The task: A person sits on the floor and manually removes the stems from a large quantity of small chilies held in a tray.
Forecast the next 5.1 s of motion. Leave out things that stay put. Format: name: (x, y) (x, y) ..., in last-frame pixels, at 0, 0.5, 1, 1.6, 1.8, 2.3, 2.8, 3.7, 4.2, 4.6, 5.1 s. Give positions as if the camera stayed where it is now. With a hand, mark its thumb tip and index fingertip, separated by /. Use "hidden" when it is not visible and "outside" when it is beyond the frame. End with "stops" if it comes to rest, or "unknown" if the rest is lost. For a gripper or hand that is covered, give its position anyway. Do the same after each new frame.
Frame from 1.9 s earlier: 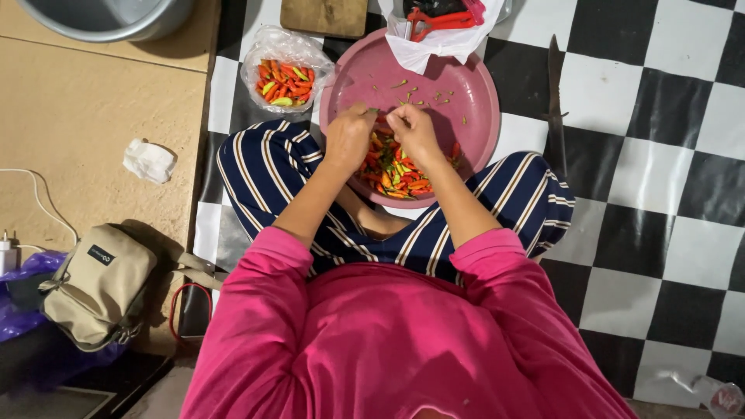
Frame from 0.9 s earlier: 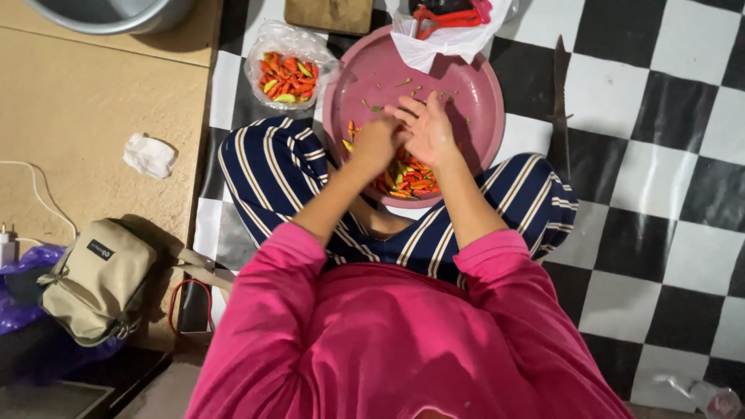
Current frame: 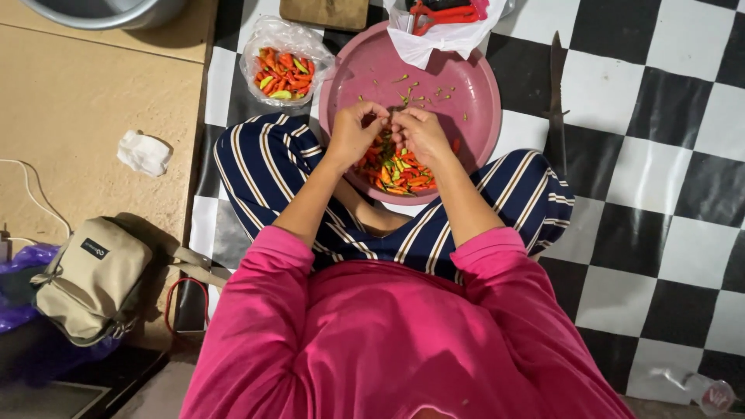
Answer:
small red chili: hidden hidden hidden (408, 111) (399, 108) (390, 112) (321, 77) hidden hidden hidden hidden
pale green chili: hidden hidden hidden hidden hidden hidden hidden (385, 117) (371, 107) hidden hidden
left hand: (385, 121)/(389, 115) (382, 117)/(377, 103) (293, 76)/(296, 67) (369, 110)/(376, 106) (394, 108)/(399, 119) (388, 100)/(392, 92) (314, 74)/(319, 67) (383, 123)/(381, 114) (372, 111)/(370, 105) (309, 83)/(309, 64) (383, 124)/(380, 121)
right hand: (393, 115)/(393, 118) (397, 108)/(397, 112) (422, 126)/(429, 126) (403, 120)/(412, 94) (397, 115)/(396, 92) (397, 112)/(397, 108) (405, 127)/(397, 116) (387, 129)/(380, 118) (414, 94)/(413, 102) (406, 120)/(399, 109) (407, 109)/(408, 98)

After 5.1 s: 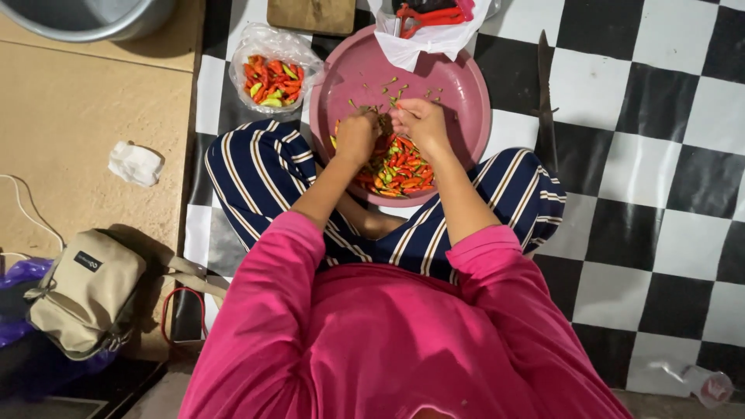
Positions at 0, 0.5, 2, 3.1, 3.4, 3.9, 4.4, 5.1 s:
handful of red chilies: hidden hidden hidden (414, 136) (401, 143) (415, 126) (423, 122) (404, 137)
yellow-green chili: hidden hidden hidden (427, 109) (402, 111) (396, 99) (370, 74) hidden
left hand: (376, 129)/(373, 126) (382, 113)/(380, 106) (277, 78)/(278, 69) (388, 111)/(395, 101) (406, 118)/(407, 108) (403, 104)/(403, 92) (369, 76)/(369, 67) (403, 121)/(407, 112)
right hand: (399, 113)/(400, 103) (396, 113)/(392, 104) (409, 149)/(415, 127) (408, 120)/(406, 112) (392, 136)/(394, 128) (411, 105)/(411, 103) (420, 100)/(420, 99) (428, 96)/(390, 124)

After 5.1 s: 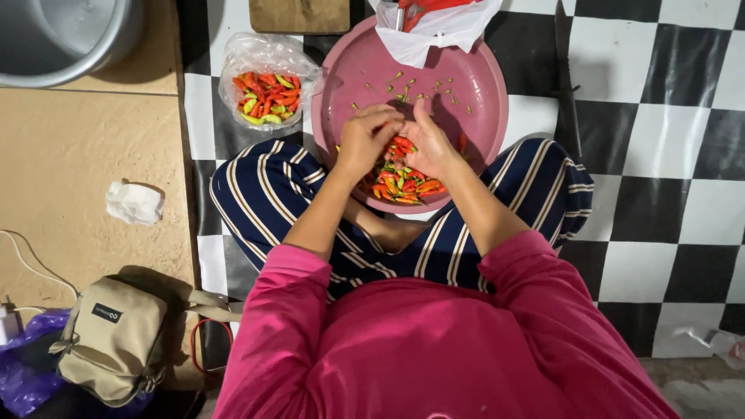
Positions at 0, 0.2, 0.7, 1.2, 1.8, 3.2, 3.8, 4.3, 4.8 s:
handful of red chilies: (403, 145) (407, 145) (418, 135) (400, 136) (399, 140) (402, 134) (410, 127) (413, 126) (408, 140)
orange-red chili: hidden hidden hidden hidden hidden (389, 130) (369, 110) hidden hidden
left hand: (400, 128)/(404, 118) (386, 122)/(384, 108) (385, 127)/(388, 118) (359, 107)/(355, 107) (392, 130)/(392, 125) (397, 137)/(397, 126) (364, 107)/(359, 97) (238, 130)/(228, 123) (239, 117)/(239, 112)
right hand: (425, 99)/(385, 132) (390, 121)/(393, 117) (409, 105)/(410, 114) (431, 89)/(385, 107) (393, 118)/(389, 118) (421, 95)/(380, 112) (397, 114)/(396, 112) (401, 128)/(399, 118) (401, 119)/(395, 113)

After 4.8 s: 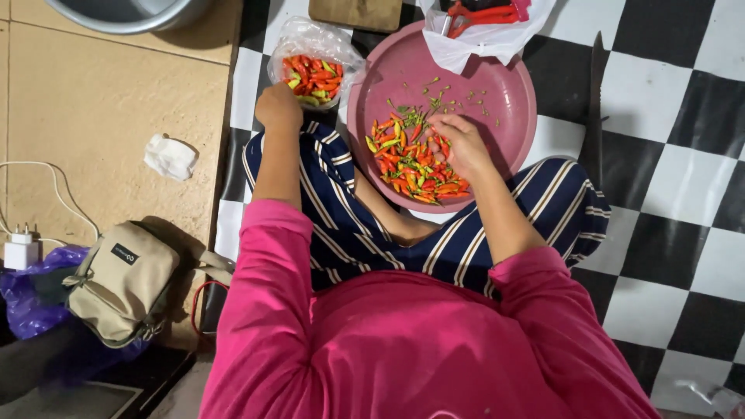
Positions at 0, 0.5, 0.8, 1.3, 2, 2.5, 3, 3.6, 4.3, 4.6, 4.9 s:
clear plastic bag of chilies: (314, 68) (314, 68) (317, 64) (315, 56) (324, 76) (331, 75) stops
left hand: (285, 103)/(284, 99) (281, 108)/(276, 106) (313, 81)/(309, 76) (319, 93)/(320, 99) (308, 90)/(301, 76) (415, 120)/(412, 113) (403, 111)/(403, 113) (424, 140)/(423, 134) (418, 132)/(417, 131) (417, 138)/(417, 137) (328, 87)/(318, 75)
right hand: (437, 122)/(433, 117) (436, 125)/(431, 116) (432, 124)/(424, 120) (436, 121)/(432, 113) (437, 124)/(430, 109) (428, 124)/(427, 119) (434, 119)/(429, 120) (467, 100)/(425, 109) (421, 128)/(423, 124) (442, 113)/(438, 129) (465, 104)/(451, 114)

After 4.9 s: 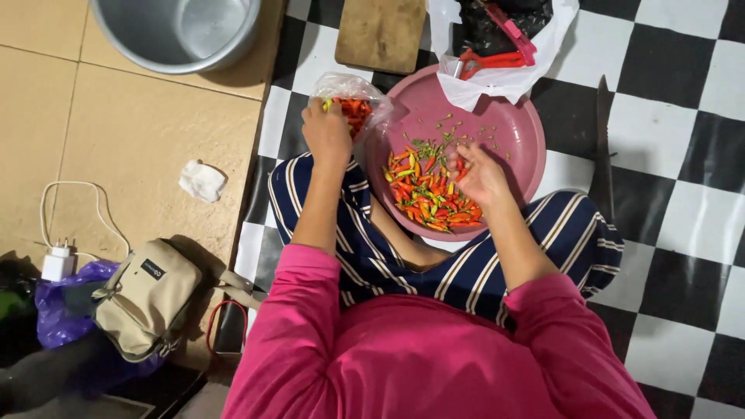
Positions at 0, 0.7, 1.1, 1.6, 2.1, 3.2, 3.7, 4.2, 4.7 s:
handful of red chilies: (461, 171) (446, 177) (442, 179) (453, 172) (436, 167) hidden hidden hidden hidden
handful of orange and yellow chilies: hidden hidden hidden hidden hidden (414, 165) (459, 159) (449, 172) (457, 171)
left hand: (346, 122)/(337, 112) (418, 145)/(423, 140) (422, 150)/(424, 146) (337, 122)/(334, 104) (437, 172)/(437, 163) (357, 117)/(356, 99) (400, 142)/(404, 131) (426, 154)/(434, 146) (427, 159)/(424, 145)
right hand: (475, 139)/(462, 148) (445, 156)/(441, 143) (434, 154)/(433, 152) (472, 137)/(457, 144) (439, 148)/(438, 143) (416, 195)/(409, 172) (471, 134)/(458, 135) (443, 148)/(440, 150) (460, 135)/(459, 147)

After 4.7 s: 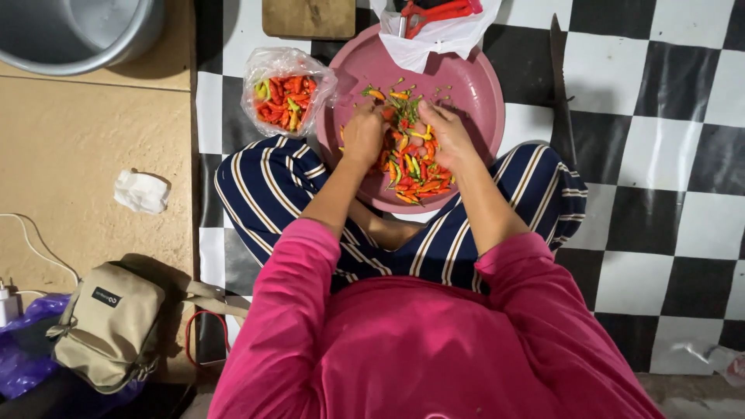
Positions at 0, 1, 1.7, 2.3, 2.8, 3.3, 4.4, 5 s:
handful of orange and yellow chilies: (421, 140) (411, 135) (406, 120) (415, 129) (418, 144) (438, 128) (417, 148) (407, 144)
left hand: (390, 129)/(385, 114) (388, 116)/(381, 117) (314, 95)/(310, 79) (389, 133)/(385, 128) (391, 137)/(392, 126) (387, 133)/(390, 122) (412, 142)/(408, 132) (395, 139)/(392, 132)
right hand: (421, 101)/(421, 114) (396, 124)/(399, 126) (408, 124)/(411, 114) (396, 121)/(395, 115) (408, 116)/(407, 119) (435, 96)/(434, 101) (432, 95)/(390, 113) (401, 126)/(401, 128)

